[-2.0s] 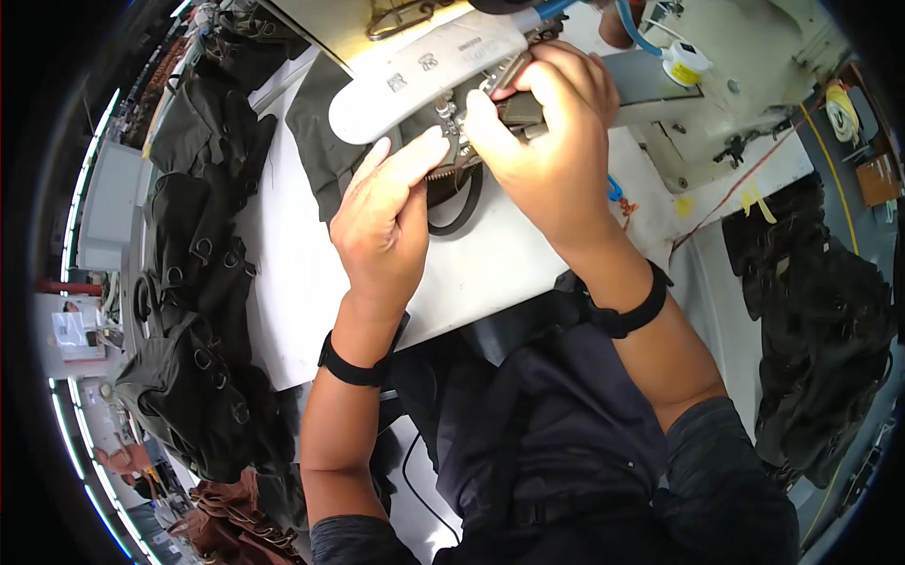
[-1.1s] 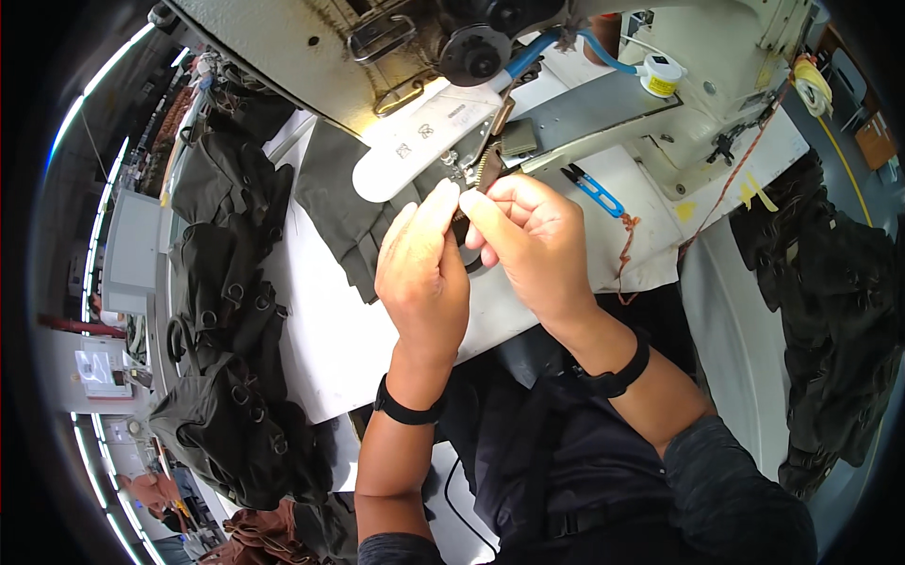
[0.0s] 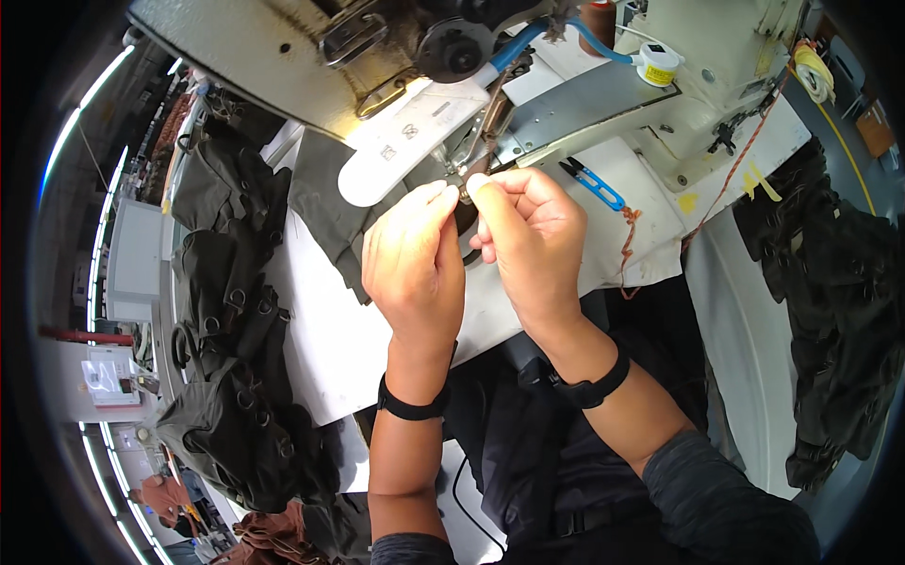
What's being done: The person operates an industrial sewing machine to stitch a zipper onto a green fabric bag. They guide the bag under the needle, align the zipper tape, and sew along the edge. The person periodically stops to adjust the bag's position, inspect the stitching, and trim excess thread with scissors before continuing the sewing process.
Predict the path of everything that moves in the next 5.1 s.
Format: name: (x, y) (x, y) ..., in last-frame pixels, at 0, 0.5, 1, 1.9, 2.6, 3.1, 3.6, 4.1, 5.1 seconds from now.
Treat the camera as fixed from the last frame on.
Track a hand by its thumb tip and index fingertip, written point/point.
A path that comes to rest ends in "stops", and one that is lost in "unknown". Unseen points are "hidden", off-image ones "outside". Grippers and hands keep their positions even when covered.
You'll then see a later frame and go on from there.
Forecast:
olive green zippered fabric bag: (359, 218) (353, 210) (356, 199) (357, 203) (361, 201) (408, 255) (417, 328) (438, 325) (438, 331)
left hand: (447, 213)/(452, 196) (451, 206)/(453, 190) (448, 205)/(446, 188) (435, 194)/(440, 184) (428, 193)/(433, 180) (417, 177)/(410, 163) (423, 222)/(428, 194) (425, 209)/(426, 181) (435, 182)/(442, 151)
right hand: (475, 182)/(476, 193) (473, 174)/(489, 171) (471, 136)/(474, 159) (465, 139)/(477, 157) (466, 151)/(476, 152) (465, 140)/(479, 163) (466, 144)/(482, 169) (523, 233)/(506, 236) (497, 277)/(523, 303)

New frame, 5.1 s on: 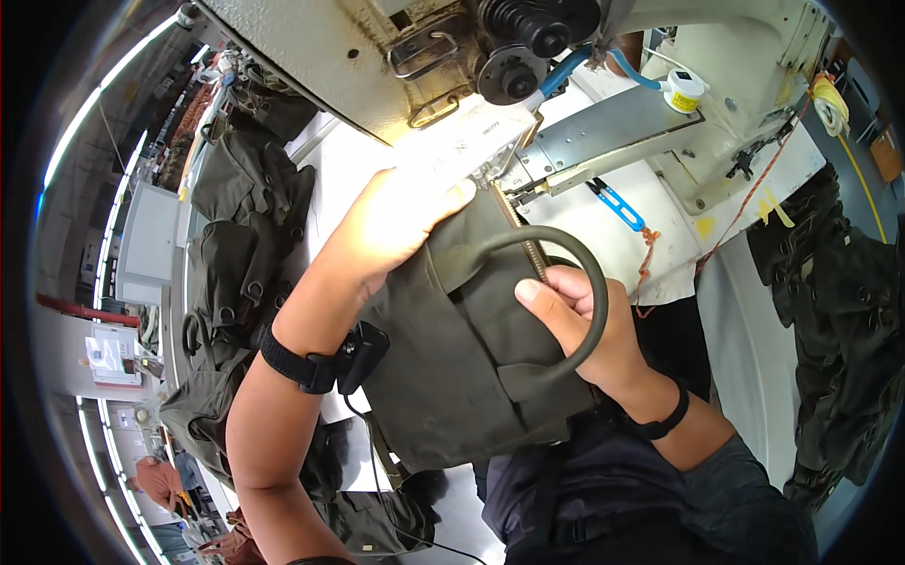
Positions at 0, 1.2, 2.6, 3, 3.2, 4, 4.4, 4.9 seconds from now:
olive green zippered fabric bag: (461, 336) (455, 310) (465, 324) (466, 328) (472, 329) (469, 319) (396, 310) (453, 288)
left hand: (468, 191)/(475, 162) (539, 399)/(536, 366) (539, 372)/(547, 378) (528, 371)/(540, 381) (530, 371)/(543, 383) (537, 384)/(552, 373) (538, 338)/(534, 288) (555, 387)/(536, 319)
right hand: (523, 288)/(545, 315) (567, 335)/(567, 345) (563, 351)/(561, 381) (550, 349)/(552, 376) (549, 353)/(555, 380) (553, 343)/(549, 374) (552, 340)/(562, 365) (562, 339)/(590, 372)

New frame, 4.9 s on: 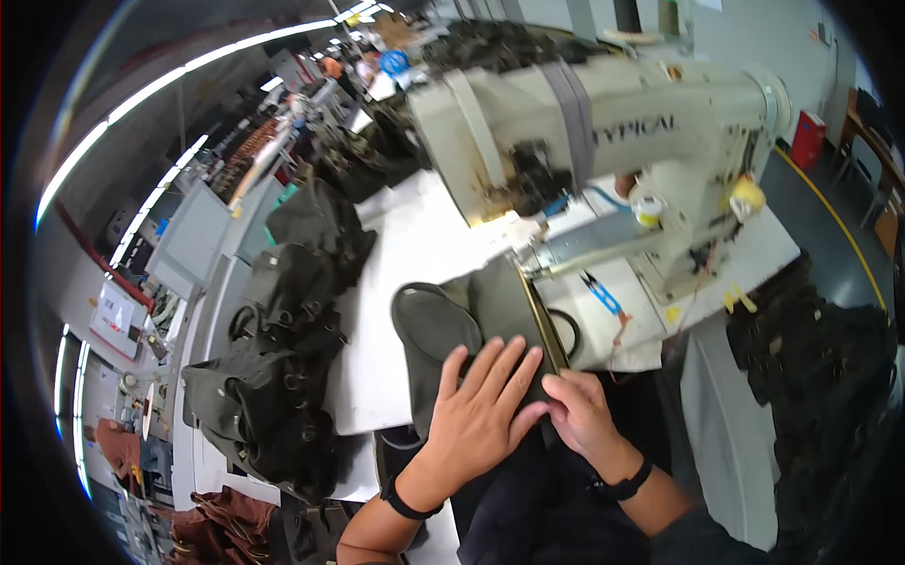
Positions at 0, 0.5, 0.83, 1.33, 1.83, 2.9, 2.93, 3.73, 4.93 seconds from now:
olive green zippered fabric bag: (478, 328) (487, 337) (482, 327) (479, 310) (471, 294) (446, 268) (446, 270) stops
left hand: (536, 403)/(527, 351) (546, 411)/(528, 351) (550, 410)/(521, 349) (549, 386)/(516, 325) unknown
right hand: (545, 376)/(563, 402) (540, 388)/(552, 422) (539, 390)/(548, 419) (538, 363)/(545, 396) (530, 334)/(538, 364) (509, 286)/(508, 310) (510, 285)/(509, 309) (519, 289)/(512, 304) (524, 284)/(516, 300)

